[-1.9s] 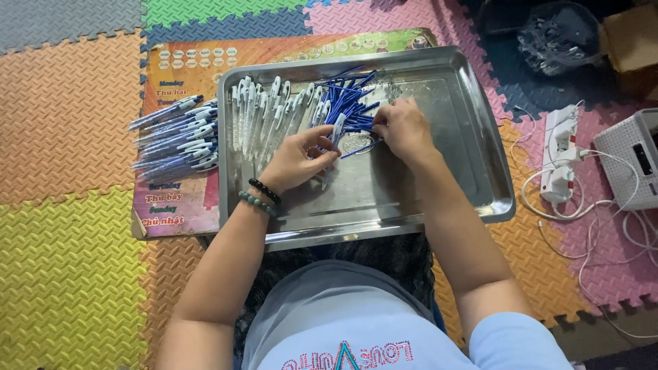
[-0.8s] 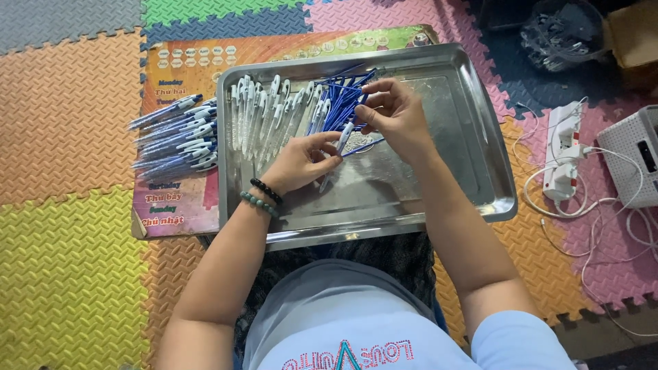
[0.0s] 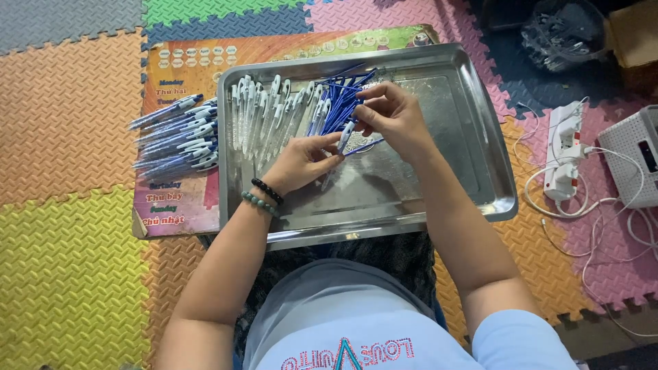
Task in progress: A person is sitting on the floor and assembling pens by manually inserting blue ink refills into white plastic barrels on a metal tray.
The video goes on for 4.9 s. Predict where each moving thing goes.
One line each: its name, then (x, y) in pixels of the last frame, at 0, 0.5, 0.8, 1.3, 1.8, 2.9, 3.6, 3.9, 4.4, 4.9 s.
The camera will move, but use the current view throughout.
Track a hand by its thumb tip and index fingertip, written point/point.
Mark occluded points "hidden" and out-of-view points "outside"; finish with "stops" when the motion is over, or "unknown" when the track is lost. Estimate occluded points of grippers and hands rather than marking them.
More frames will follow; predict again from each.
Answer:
clear pen barrel with white clip: (338, 152) (341, 154) (341, 154) (339, 153) (337, 152) (341, 159) (334, 151) (330, 146) (330, 146) (225, 86)
blue pen push button: (356, 116) (356, 116) (354, 116) (355, 116) (355, 115) (354, 121) (357, 117) (356, 114) (357, 113) (255, 69)
left hand: (339, 162)/(346, 131) (343, 164)/(349, 131) (342, 164)/(348, 133) (341, 163)/(346, 130) (339, 161)/(346, 129) (344, 166)/(349, 135) (340, 155)/(345, 128) (337, 150)/(341, 127) (336, 147)/(338, 129) (232, 100)/(240, 83)
right hand: (356, 110)/(357, 97) (356, 104)/(357, 91) (357, 105)/(355, 94) (358, 108)/(359, 98) (358, 106)/(358, 97) (353, 112)/(354, 102) (358, 111)/(359, 106) (357, 112)/(356, 109) (356, 112)/(357, 110) (364, 100)/(365, 96)

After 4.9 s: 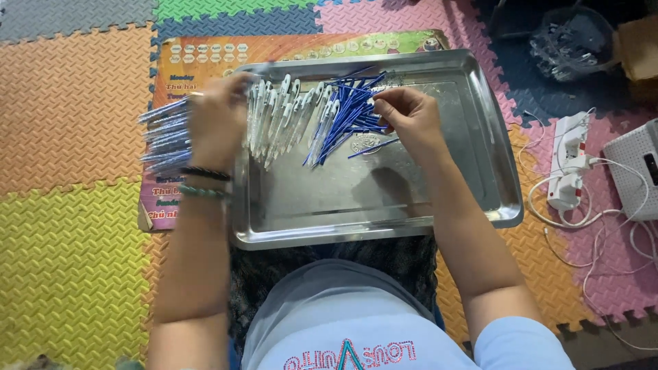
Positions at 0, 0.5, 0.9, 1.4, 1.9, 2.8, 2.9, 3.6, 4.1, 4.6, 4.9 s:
clear pen barrel with white clip: (239, 82) (177, 106) stops
clear pen barrel with white clip: hidden hidden hidden hidden (332, 149) (339, 158) (339, 158) (345, 158) (336, 153) (329, 147) (319, 136)
blue pen push button: (267, 67) (208, 92) hidden hidden hidden hidden hidden hidden hidden hidden hidden
left hand: (243, 96)/(251, 79) (178, 105)/(182, 96) (240, 99)/(244, 90) (278, 135)/(272, 131) (337, 151)/(336, 137) (342, 162)/(343, 144) (341, 162)/(344, 144) (348, 162)/(353, 143) (341, 155)/(346, 137) (332, 151)/(341, 136) (321, 137)/(326, 121)
right hand: (374, 101)/(376, 97) (391, 109)/(390, 106) (386, 119)/(385, 114) (385, 118)/(386, 115) (374, 122)/(373, 117) (374, 137)/(376, 129) (374, 140)/(375, 130) (359, 114)/(367, 110) (352, 118)/(355, 113) (350, 116)/(347, 106) (345, 161)/(347, 151)

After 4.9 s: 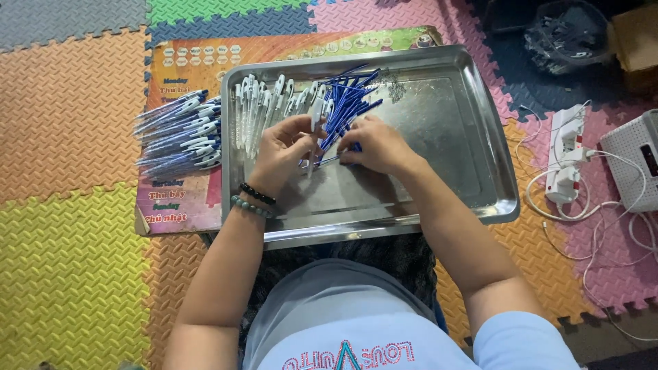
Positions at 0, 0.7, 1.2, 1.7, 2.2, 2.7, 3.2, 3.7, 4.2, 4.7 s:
clear pen barrel with white clip: (314, 137) (333, 154) (332, 159) (335, 157) (331, 152) (330, 154) (331, 153) (331, 153) (331, 153) (332, 159)
blue ink refill: (331, 159) (375, 100) (371, 108) (341, 143) hidden hidden hidden hidden hidden hidden
left hand: (315, 137)/(320, 122) (333, 159)/(345, 143) (335, 160)/(345, 144) (336, 160)/(347, 145) (333, 154)/(342, 137) (335, 157)/(344, 140) (334, 157)/(343, 139) (335, 158)/(344, 140) (333, 156)/(343, 140) (334, 162)/(344, 145)
right hand: (341, 161)/(343, 151) (393, 80)/(388, 75) (397, 77)/(393, 73) (351, 113)/(359, 99) (375, 127)/(377, 123) (362, 129)/(361, 115) (362, 131)/(355, 95) (362, 124)/(357, 100) (361, 117)/(358, 111) (364, 115)/(362, 110)

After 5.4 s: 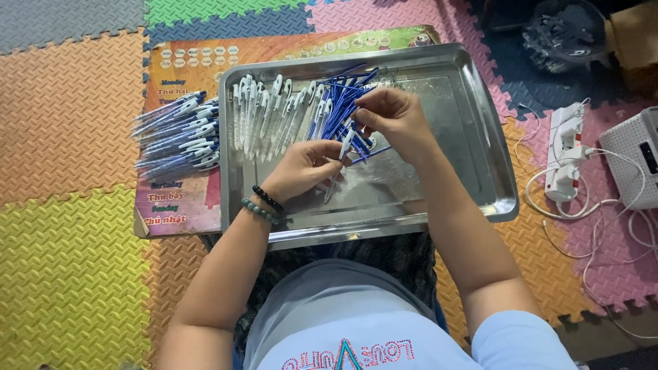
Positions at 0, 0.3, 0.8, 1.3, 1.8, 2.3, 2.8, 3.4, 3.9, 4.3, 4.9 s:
clear pen barrel with white clip: (340, 161) (340, 162) (339, 162) (339, 162) (339, 163) (341, 162) (339, 158) (335, 153) (333, 156) (328, 149) (159, 109)
blue pen push button: (357, 123) (356, 124) (356, 118) (357, 116) (361, 115) (358, 122) (357, 117) (355, 117) (356, 121) (353, 112) (189, 84)
left hand: (341, 165)/(349, 148) (340, 165)/(349, 147) (340, 162)/(349, 146) (340, 161)/(349, 144) (342, 164)/(350, 145) (343, 164)/(352, 148) (341, 159)/(347, 139) (336, 156)/(345, 137) (335, 159)/(345, 139) (332, 151)/(336, 127) (159, 117)/(171, 94)
right hand: (356, 113)/(356, 102) (356, 114)/(357, 106) (360, 106)/(357, 98) (360, 104)/(357, 99) (365, 100)/(364, 94) (357, 108)/(365, 105) (360, 104)/(355, 103) (354, 115)/(356, 120) (355, 122)/(355, 126) (362, 104)/(359, 104) (350, 129)/(350, 125)

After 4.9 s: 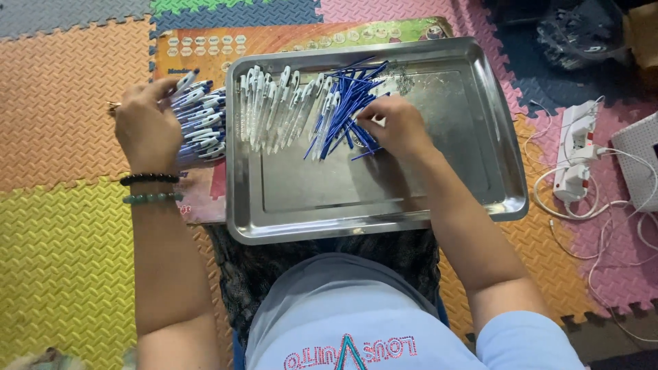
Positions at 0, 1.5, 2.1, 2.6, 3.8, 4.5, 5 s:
clear pen barrel with white clip: hidden (319, 120) (352, 143) (346, 147) (318, 119) (341, 150) (345, 152)
blue ink refill: hidden hidden hidden hidden (346, 137) (389, 89) (362, 118)
left hand: (164, 106)/(177, 82) (324, 137)/(313, 132) (356, 158)/(356, 122) (347, 160)/(353, 123) (328, 121)/(324, 98) (349, 158)/(353, 125) (353, 161)/(359, 129)
right hand: (358, 122)/(358, 119) (355, 135)/(363, 130) (373, 93)/(377, 85) (364, 99)/(370, 94) (350, 119)/(350, 116) (409, 68)/(402, 66) (369, 96)/(380, 75)

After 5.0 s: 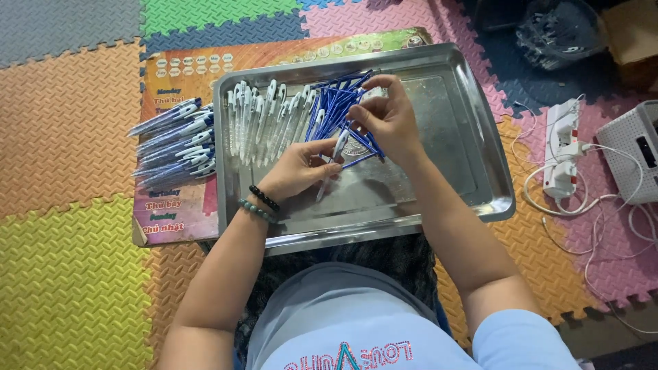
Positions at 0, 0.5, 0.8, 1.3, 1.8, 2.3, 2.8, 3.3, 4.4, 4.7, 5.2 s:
clear pen barrel with white clip: (333, 162) (326, 151) (325, 152) (325, 154) (325, 154) (328, 158) (329, 159) (328, 156) (326, 157) (294, 126) (167, 116)
blue pen push button: hidden (365, 123) (364, 123) (352, 122) (346, 119) (349, 120) (349, 122) (344, 119) (344, 122) (276, 113) (197, 102)
left hand: (341, 171)/(345, 139) (335, 157)/(334, 127) (334, 157)/(333, 128) (335, 159)/(333, 130) (333, 161)/(332, 127) (336, 165)/(340, 136) (337, 166)/(340, 138) (336, 163)/(338, 138) (333, 163)/(336, 137) (293, 133)/(297, 111) (159, 129)/(173, 116)
right hand: (352, 107)/(362, 86) (362, 104)/(365, 100) (372, 127)/(371, 119) (352, 129)/(350, 116) (351, 122)/(346, 114) (353, 115)/(359, 98) (350, 114)/(351, 100) (350, 109)/(342, 106) (342, 116)/(345, 128) (348, 107)/(348, 105) (359, 103)/(360, 101)

